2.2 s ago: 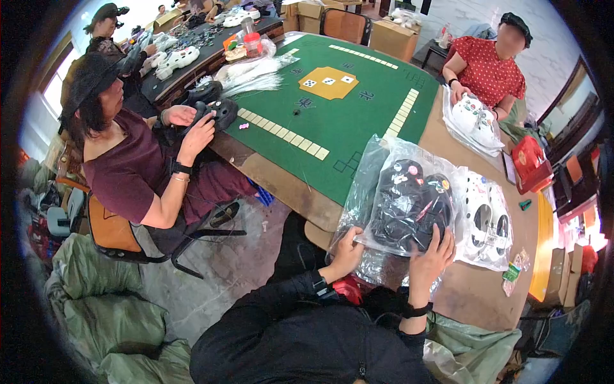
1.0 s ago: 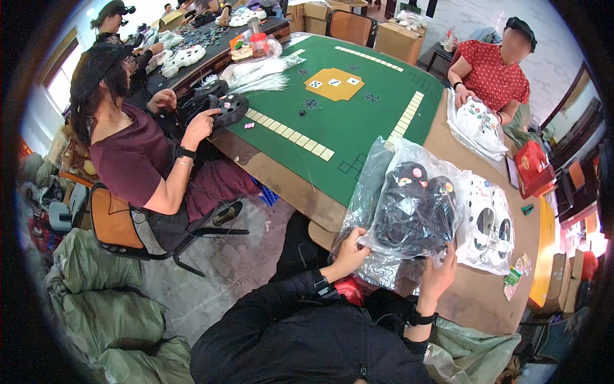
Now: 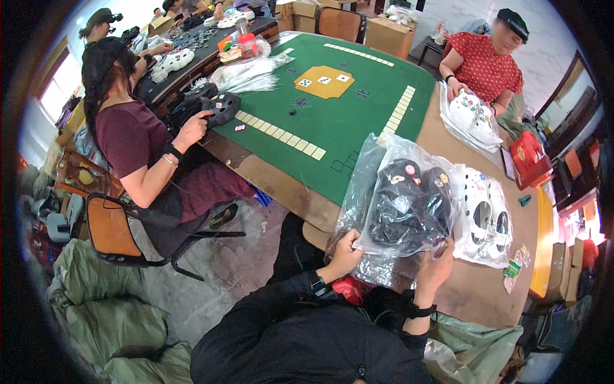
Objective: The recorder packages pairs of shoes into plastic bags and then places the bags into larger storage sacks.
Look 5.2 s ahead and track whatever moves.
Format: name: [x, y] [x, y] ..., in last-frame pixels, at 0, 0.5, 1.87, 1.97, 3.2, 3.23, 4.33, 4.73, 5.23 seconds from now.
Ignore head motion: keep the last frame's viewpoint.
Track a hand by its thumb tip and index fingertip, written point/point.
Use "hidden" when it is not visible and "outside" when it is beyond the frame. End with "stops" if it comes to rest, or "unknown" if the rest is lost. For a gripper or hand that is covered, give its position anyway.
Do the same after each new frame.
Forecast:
left hand: [364, 243]/[360, 243] [359, 236]/[356, 238] [350, 246]/[346, 250] [348, 242]/[344, 249] [349, 244]/[356, 228] [350, 243]/[357, 228] [355, 249]/[353, 237] [391, 278]/[396, 268] [393, 287]/[402, 277]
right hand: [427, 247]/[447, 238] [429, 248]/[444, 242] [369, 247]/[377, 231] [368, 247]/[377, 227] [363, 253]/[366, 245] [362, 255]/[365, 247] [407, 268]/[415, 267] [401, 274]/[410, 272] [412, 277]/[415, 271]

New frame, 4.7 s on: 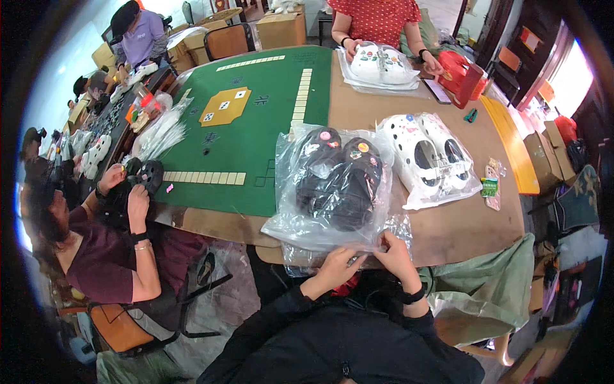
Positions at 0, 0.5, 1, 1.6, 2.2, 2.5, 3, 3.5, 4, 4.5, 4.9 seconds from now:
left hand: [363, 259]/[363, 247] [370, 265]/[375, 251] [372, 275]/[378, 266] [377, 263]/[384, 252] [370, 262]/[380, 254] [359, 257]/[367, 248] [307, 235]/[318, 218] [322, 240]/[325, 232] [346, 249]/[338, 241] [346, 247]/[345, 235] [343, 247]/[345, 237]
right hand: [372, 249]/[381, 243] [385, 247]/[386, 240] [377, 255]/[378, 259] [380, 253]/[380, 261] [379, 253]/[377, 262] [388, 254]/[386, 263] [362, 246]/[369, 230] [359, 243]/[356, 234] [354, 249]/[356, 236] [355, 245]/[356, 242] [354, 245]/[357, 242]

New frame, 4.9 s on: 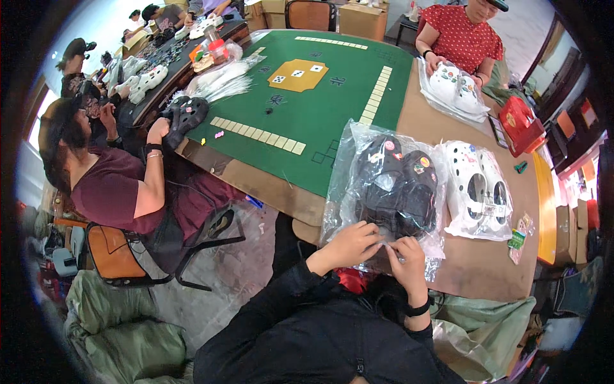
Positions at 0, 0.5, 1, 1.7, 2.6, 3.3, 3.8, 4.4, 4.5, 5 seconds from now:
left hand: [377, 247]/[382, 238] [370, 245]/[380, 238] [383, 266]/[389, 258] [381, 266]/[383, 254] [378, 265]/[386, 250] [378, 269]/[382, 254] [378, 269]/[382, 255] [378, 267]/[382, 256] [379, 267]/[383, 256] [383, 265]/[383, 258]

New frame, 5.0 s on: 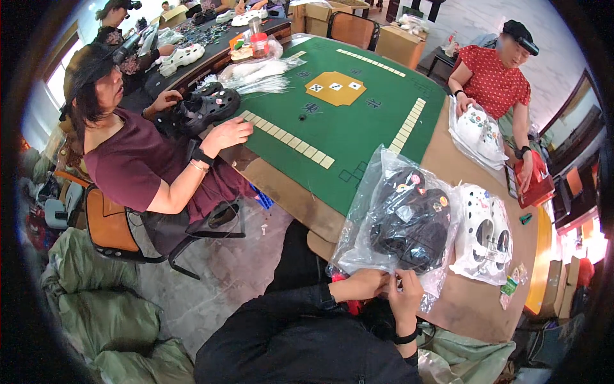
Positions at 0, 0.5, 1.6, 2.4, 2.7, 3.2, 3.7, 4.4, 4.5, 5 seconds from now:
pair of black clogs with charms: [208, 107] [208, 107] [208, 107] [208, 107] [208, 107] [332, 160] [327, 160] [324, 145] [330, 152] [339, 159]
left hand: [384, 290]/[385, 283] [380, 292]/[381, 284] [382, 291]/[381, 282] [368, 305]/[376, 298] [273, 130]/[271, 115] [303, 177]/[303, 151] [313, 150]/[315, 131] [294, 151]/[306, 147] [312, 141]/[322, 138] [318, 152]/[328, 150]
right hand: [394, 277]/[397, 274] [392, 278]/[396, 275] [389, 276]/[394, 273] [393, 277]/[397, 275] [392, 277]/[396, 274] [380, 277]/[389, 271] stops

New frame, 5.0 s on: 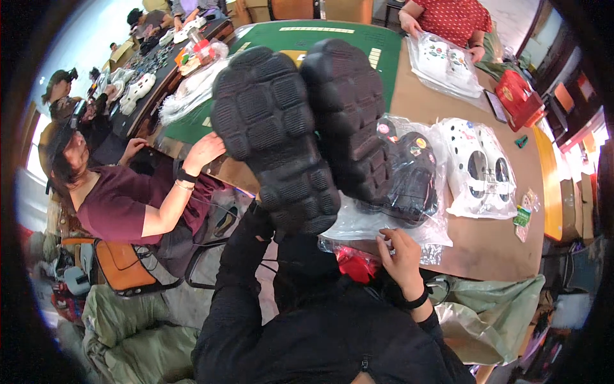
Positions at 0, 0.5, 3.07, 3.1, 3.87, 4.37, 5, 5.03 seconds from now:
pair of black clogs with charms: [302, 132] [294, 131] [209, 126] [209, 126] [172, 116] stops
left hand: [278, 134]/[289, 128] [274, 136]/[286, 131] [200, 127]/[193, 128] [199, 128]/[192, 128] [281, 149]/[276, 126] [368, 224]/[356, 186] stops
right hand: [379, 240]/[384, 234] [378, 239]/[382, 234] [384, 240]/[389, 234] [385, 240]/[390, 234] [384, 236]/[389, 231] [397, 226]/[405, 213] [398, 221]/[421, 199] [398, 221]/[421, 199]

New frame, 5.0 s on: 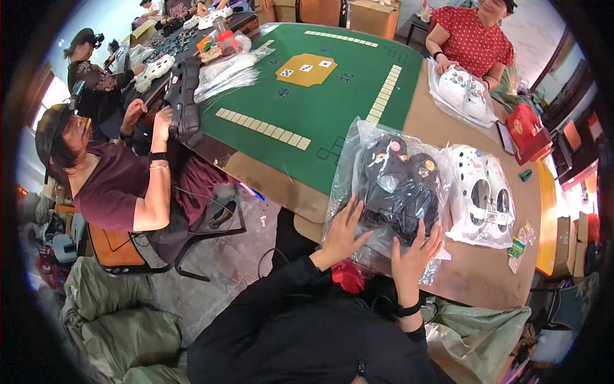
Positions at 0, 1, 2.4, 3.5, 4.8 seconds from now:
left hand: [369, 234]/[359, 200] [364, 232]/[354, 199] [369, 245]/[358, 203] [341, 235]/[348, 228] [384, 264]/[395, 253]
right hand: [398, 238]/[424, 219] [394, 241]/[418, 222] [409, 260]/[441, 232] [447, 267]/[448, 262] [420, 268]/[422, 263]

